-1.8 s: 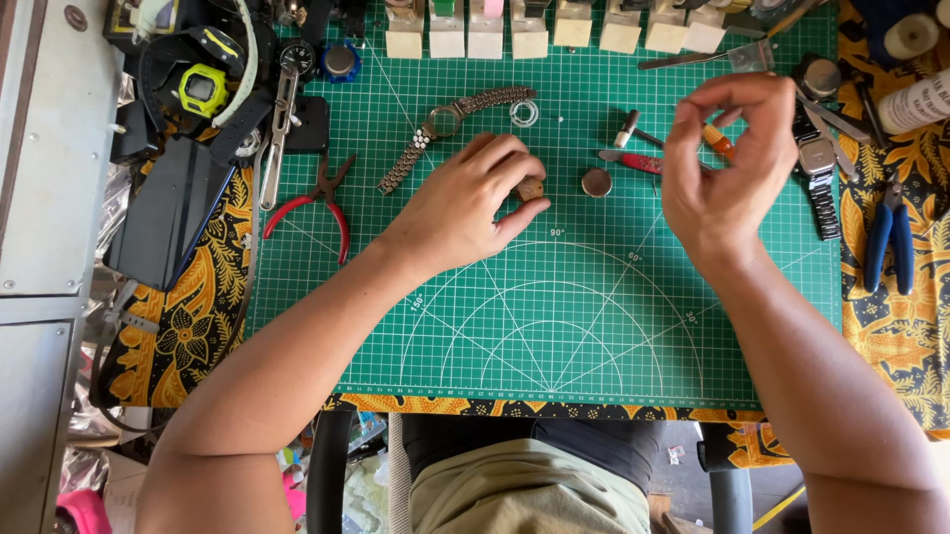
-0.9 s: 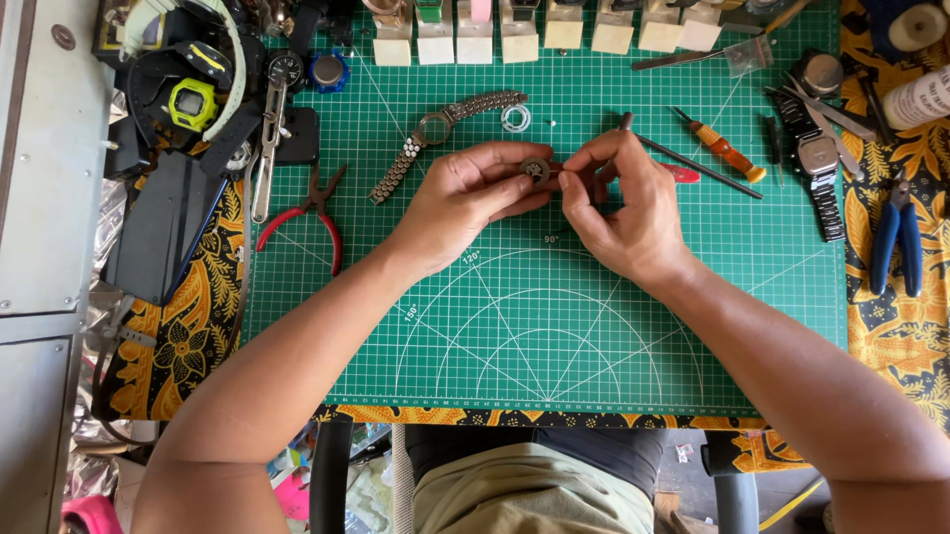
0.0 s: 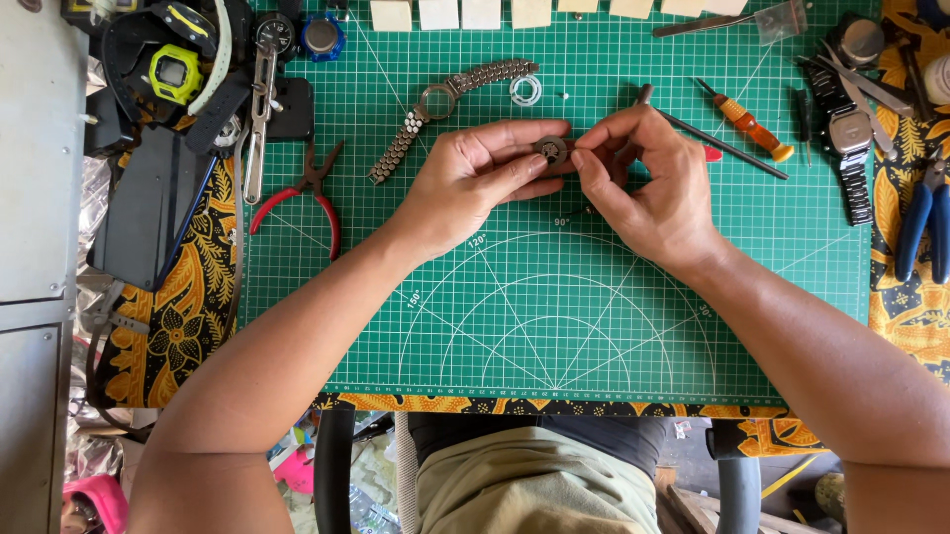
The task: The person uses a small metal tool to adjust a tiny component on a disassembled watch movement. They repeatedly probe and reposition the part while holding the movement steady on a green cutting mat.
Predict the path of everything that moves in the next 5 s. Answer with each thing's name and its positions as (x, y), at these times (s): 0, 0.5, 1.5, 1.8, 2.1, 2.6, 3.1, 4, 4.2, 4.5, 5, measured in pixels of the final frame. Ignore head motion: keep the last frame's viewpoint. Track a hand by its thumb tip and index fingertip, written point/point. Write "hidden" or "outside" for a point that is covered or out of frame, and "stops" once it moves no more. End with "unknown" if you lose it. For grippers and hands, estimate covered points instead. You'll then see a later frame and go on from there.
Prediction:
small round watch movement: (551, 151) (552, 153) (553, 157) (564, 146) (555, 146) (557, 144) (553, 145) (551, 163) (541, 155) (541, 155) (567, 170)
left hand: (547, 161)/(567, 125) (547, 163)/(570, 126) (545, 166)/(571, 129) (556, 167)/(576, 125) (551, 164)/(563, 121) (551, 163)/(563, 115) (545, 158)/(556, 114) (555, 187)/(561, 145) (541, 177)/(548, 140) (541, 175)/(545, 141) (565, 200)/(573, 154)
right hand: (579, 152)/(587, 143) (576, 155)/(585, 146) (576, 158)/(579, 158) (581, 152)/(588, 141) (581, 150)/(584, 144) (586, 148)/(584, 141) (578, 152)/(582, 142) (582, 170)/(585, 155) (601, 165)/(601, 162) (617, 161)/(617, 154) (584, 176)/(592, 153)

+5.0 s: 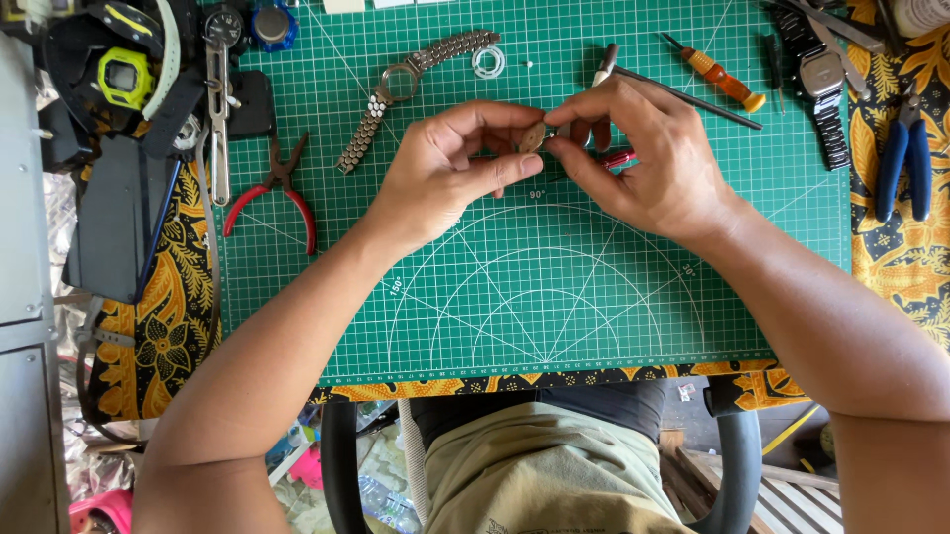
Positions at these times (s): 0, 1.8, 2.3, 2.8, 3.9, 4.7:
left hand: (534, 169)/(538, 121) (501, 139)/(517, 130) (508, 145)/(534, 129) (522, 152)/(537, 126) (538, 184)/(533, 123) (521, 176)/(535, 121)

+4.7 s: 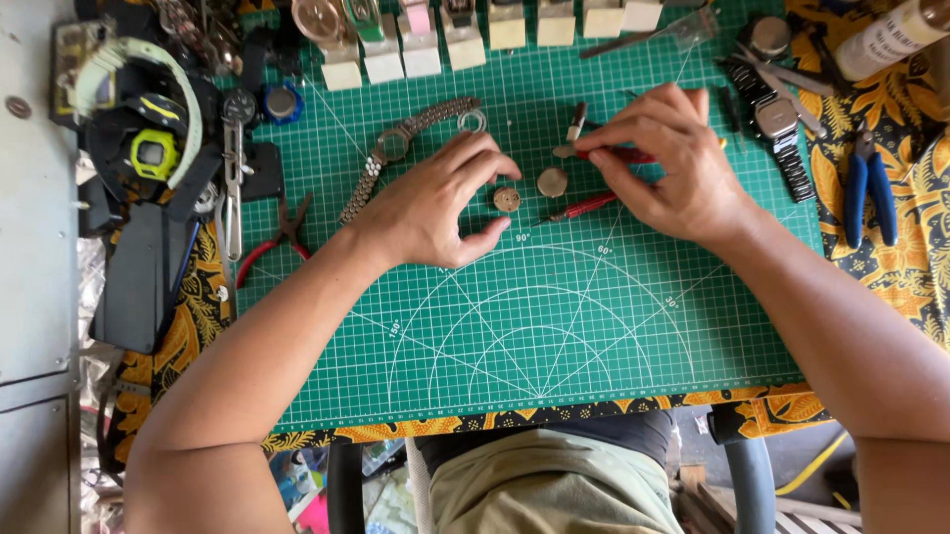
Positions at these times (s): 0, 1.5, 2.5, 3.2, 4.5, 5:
small round watch movement: (506, 199) (502, 207) (497, 185) (499, 174) (506, 237) (503, 221)
left hand: (508, 228)/(517, 179) (495, 223)/(499, 198) (493, 197)/(495, 178) (504, 191)/(503, 168) (506, 251)/(506, 223) (505, 236)/(498, 211)
right hand: (594, 158)/(585, 148) (615, 143)/(611, 137) (543, 189)/(552, 177) (521, 201)/(535, 200) (532, 240)/(539, 235) (527, 230)/(540, 226)

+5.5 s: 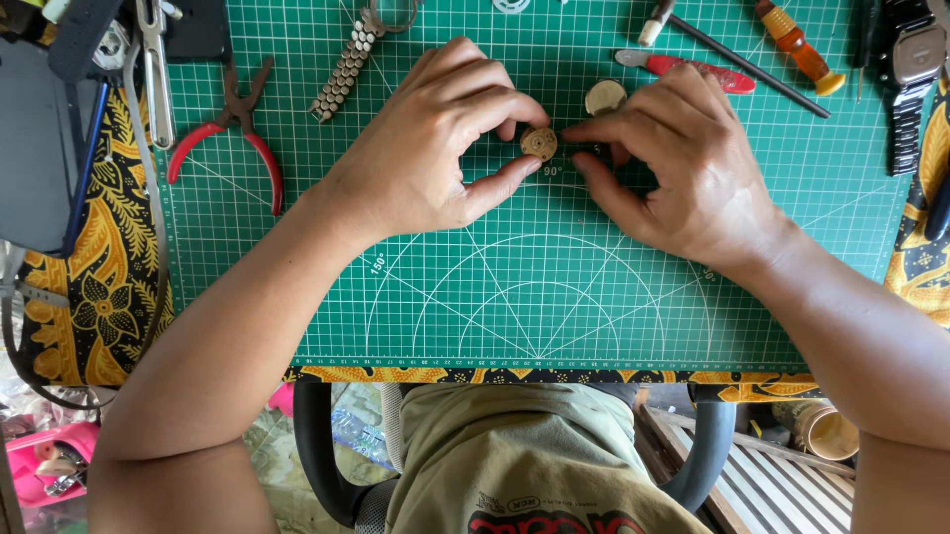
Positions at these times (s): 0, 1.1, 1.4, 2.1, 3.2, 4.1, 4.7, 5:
small round watch movement: (539, 144) (542, 156) (541, 157) (542, 157) (567, 147) (561, 146) (563, 153) (563, 143)
left hand: (542, 164)/(537, 131) (542, 174)/(549, 135) (542, 172)/(546, 137) (543, 174)/(547, 136) (565, 169)/(578, 146) (565, 168)/(570, 140) (570, 162)/(568, 156) (561, 153)/(571, 147)
right hand: (571, 151)/(576, 135) (562, 162)/(576, 142) (561, 159)/(572, 143) (560, 155)/(573, 145) (597, 142)/(611, 139) (587, 152)/(604, 135) (584, 162)/(601, 141) (586, 157)/(592, 139)

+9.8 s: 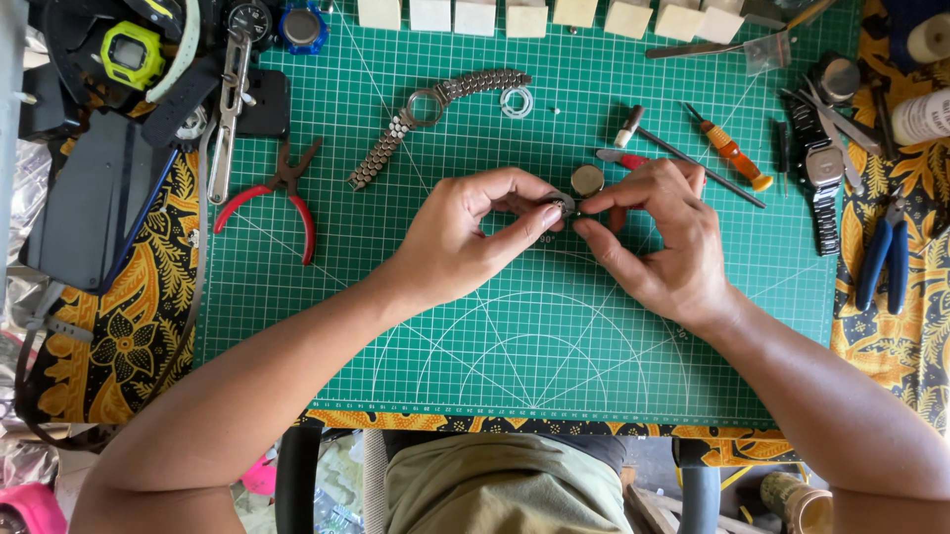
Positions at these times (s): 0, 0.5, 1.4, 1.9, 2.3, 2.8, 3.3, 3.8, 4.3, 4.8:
small round watch movement: (560, 205) (561, 206) (563, 213) (560, 217) (561, 212) (566, 225) (565, 217) (568, 224) (554, 226) (554, 231)
left hand: (552, 217)/(567, 212) (558, 221)/(570, 213) (558, 223)/(574, 215) (559, 229)/(572, 229) (556, 227)/(571, 224) (562, 238)/(575, 234) (560, 229)/(576, 225) (557, 226)/(570, 223) (549, 239)/(549, 212) (549, 239)/(552, 214)
right hand: (582, 223)/(588, 203) (583, 220)/(590, 210) (581, 224)/(589, 215) (579, 228)/(584, 219) (586, 223)/(588, 211) (586, 224)/(589, 216) (597, 214)/(597, 206) (576, 228)/(585, 218) (561, 228)/(577, 225) (574, 231)/(581, 228)

